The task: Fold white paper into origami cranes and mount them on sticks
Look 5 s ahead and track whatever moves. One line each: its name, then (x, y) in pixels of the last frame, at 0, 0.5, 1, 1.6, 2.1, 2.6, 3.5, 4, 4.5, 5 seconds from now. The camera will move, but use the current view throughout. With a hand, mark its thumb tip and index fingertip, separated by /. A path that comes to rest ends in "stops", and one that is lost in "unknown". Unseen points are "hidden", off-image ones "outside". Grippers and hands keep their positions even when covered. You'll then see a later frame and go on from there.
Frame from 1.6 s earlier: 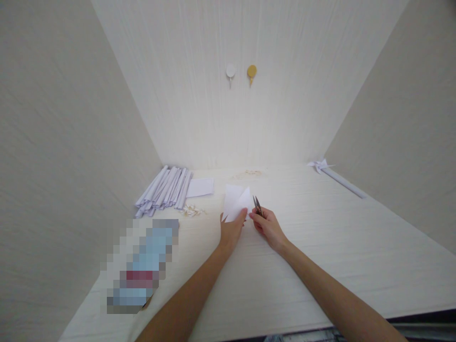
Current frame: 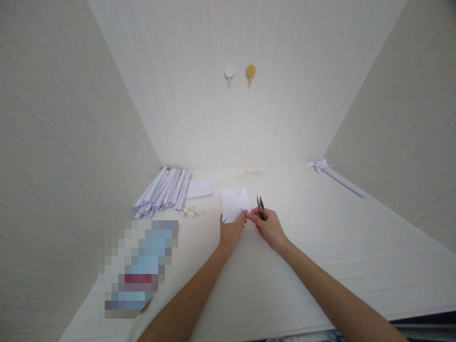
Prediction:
creased white paper square with slits: (234, 203) (235, 203) (235, 203) (235, 202) (236, 203) (236, 202) (235, 202) (237, 202) (230, 201) (216, 200)
small metal thread snips: (261, 208) (262, 207) (262, 207) (262, 207) (261, 207) (262, 207) (261, 206) (264, 207) (262, 207) (247, 210)
left hand: (245, 210)/(246, 218) (249, 211)/(248, 215) (247, 210)/(245, 212) (247, 209)/(245, 211) (246, 209)/(245, 211) (246, 209)/(244, 211) (246, 209)/(243, 210) (247, 209)/(246, 212) (243, 207)/(242, 209) (229, 201)/(230, 202)

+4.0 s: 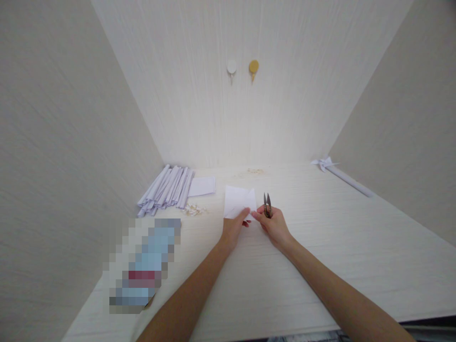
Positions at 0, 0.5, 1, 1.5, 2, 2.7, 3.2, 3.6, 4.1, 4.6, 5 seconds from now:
creased white paper square with slits: (239, 200) (233, 200) (218, 198) (221, 198) (223, 198) stops
small metal thread snips: (267, 205) (265, 206) (249, 209) stops
left hand: (250, 208)/(248, 210) (245, 206)/(244, 208) (231, 199)/(232, 201) (234, 200)/(235, 201) (237, 201)/(237, 201) stops
right hand: (250, 211)/(258, 217) (250, 210)/(252, 213) (249, 211)/(246, 218) (247, 214)/(249, 227) (248, 215)/(245, 222) stops

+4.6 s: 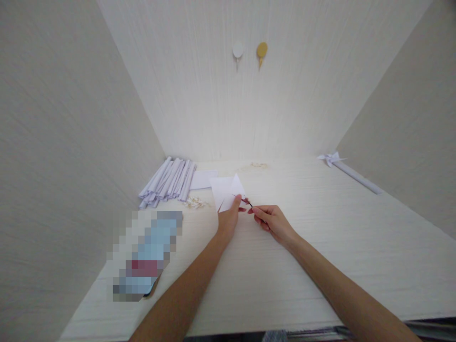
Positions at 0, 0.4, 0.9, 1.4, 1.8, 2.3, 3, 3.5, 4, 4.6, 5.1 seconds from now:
creased white paper square with slits: (227, 191) (228, 191) (226, 190) (231, 189) (243, 191) (248, 190) (237, 191) (240, 192) (242, 192) stops
small metal thread snips: (250, 204) (250, 205) (250, 204) (265, 201) (269, 200) (284, 196) (270, 200) (269, 201) (270, 201) (270, 200) (274, 200)
left hand: (239, 195)/(242, 197) (239, 194)/(242, 197) (239, 194)/(241, 196) (243, 195)/(243, 199) (252, 200)/(249, 202) (248, 200)/(247, 201) (248, 198)/(244, 197) (250, 199)/(246, 203) (250, 200)/(247, 204) (252, 201)/(248, 202) (254, 203)/(250, 207)
right hand: (252, 209)/(249, 216) (251, 209)/(248, 216) (251, 208)/(248, 216) (252, 209)/(259, 208) (252, 209)/(265, 211) (265, 199)/(275, 204) (253, 209)/(265, 211) (251, 211)/(266, 213) (252, 208)/(265, 212) stops

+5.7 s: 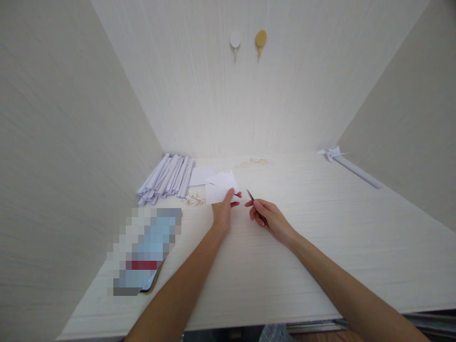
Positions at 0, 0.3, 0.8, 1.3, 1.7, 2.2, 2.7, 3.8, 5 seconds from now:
creased white paper square with slits: (221, 186) (224, 186) (224, 185) (225, 185) (226, 185) (226, 186) (225, 185) (249, 190) (247, 189)
small metal thread snips: (253, 200) (248, 201) (248, 201) (248, 201) (248, 200) (247, 200) (248, 200) (272, 194) (267, 197)
left hand: (234, 189)/(233, 189) (236, 189)/(235, 188) (236, 189)/(235, 188) (239, 190)/(237, 188) (239, 190)/(237, 188) (239, 189)/(237, 189) (239, 190)/(235, 187) (249, 195)/(246, 193) (250, 196)/(248, 196)
right hand: (253, 200)/(246, 207) (249, 205)/(243, 211) (249, 205)/(245, 212) (249, 205)/(246, 211) (249, 205)/(246, 211) (249, 205)/(246, 212) (249, 204)/(245, 211) (258, 198)/(265, 201) (255, 200)/(265, 210)

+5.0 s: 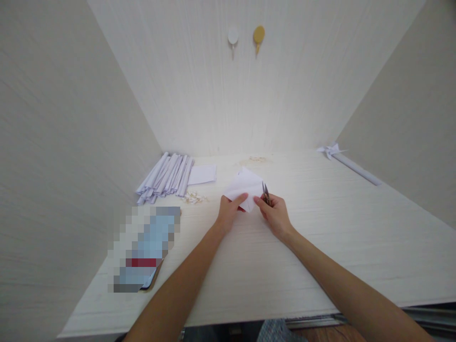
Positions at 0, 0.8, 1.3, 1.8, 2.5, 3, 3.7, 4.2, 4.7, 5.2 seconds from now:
creased white paper square with slits: (245, 187) (238, 185) (241, 187) (242, 187) (243, 186) (243, 184) (239, 183) (241, 184) (232, 181) (236, 182)
small metal thread snips: (266, 195) (260, 199) (261, 198) (262, 198) (262, 197) (262, 196) hidden hidden (283, 189) (261, 192)
right hand: (254, 197)/(263, 208) (246, 208)/(250, 209) (246, 206)/(255, 210) (248, 203)/(260, 211) (251, 201)/(262, 211) (251, 198)/(259, 209) unknown

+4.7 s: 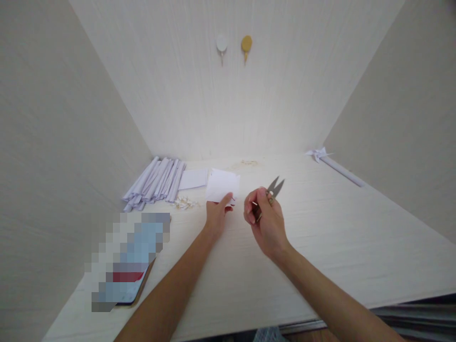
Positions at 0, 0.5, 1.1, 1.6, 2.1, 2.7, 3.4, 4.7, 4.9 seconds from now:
creased white paper square with slits: (223, 185) (227, 185) (230, 186) (222, 185) (209, 187) (211, 186) stops
small metal thread snips: (271, 193) (252, 195) (254, 195) (251, 198) (241, 199) (235, 202) stops
left hand: (234, 193)/(232, 193) (237, 194)/(233, 193) (240, 197)/(237, 197) (233, 193)/(232, 193) (222, 188)/(222, 191) (224, 189)/(223, 188) (227, 190)/(227, 190) stops
right hand: (263, 206)/(254, 221) (235, 201)/(242, 203) (239, 199)/(247, 206) (250, 191)/(243, 198) (239, 199)/(232, 205) (235, 206)/(232, 211) (237, 202)/(231, 210) stops

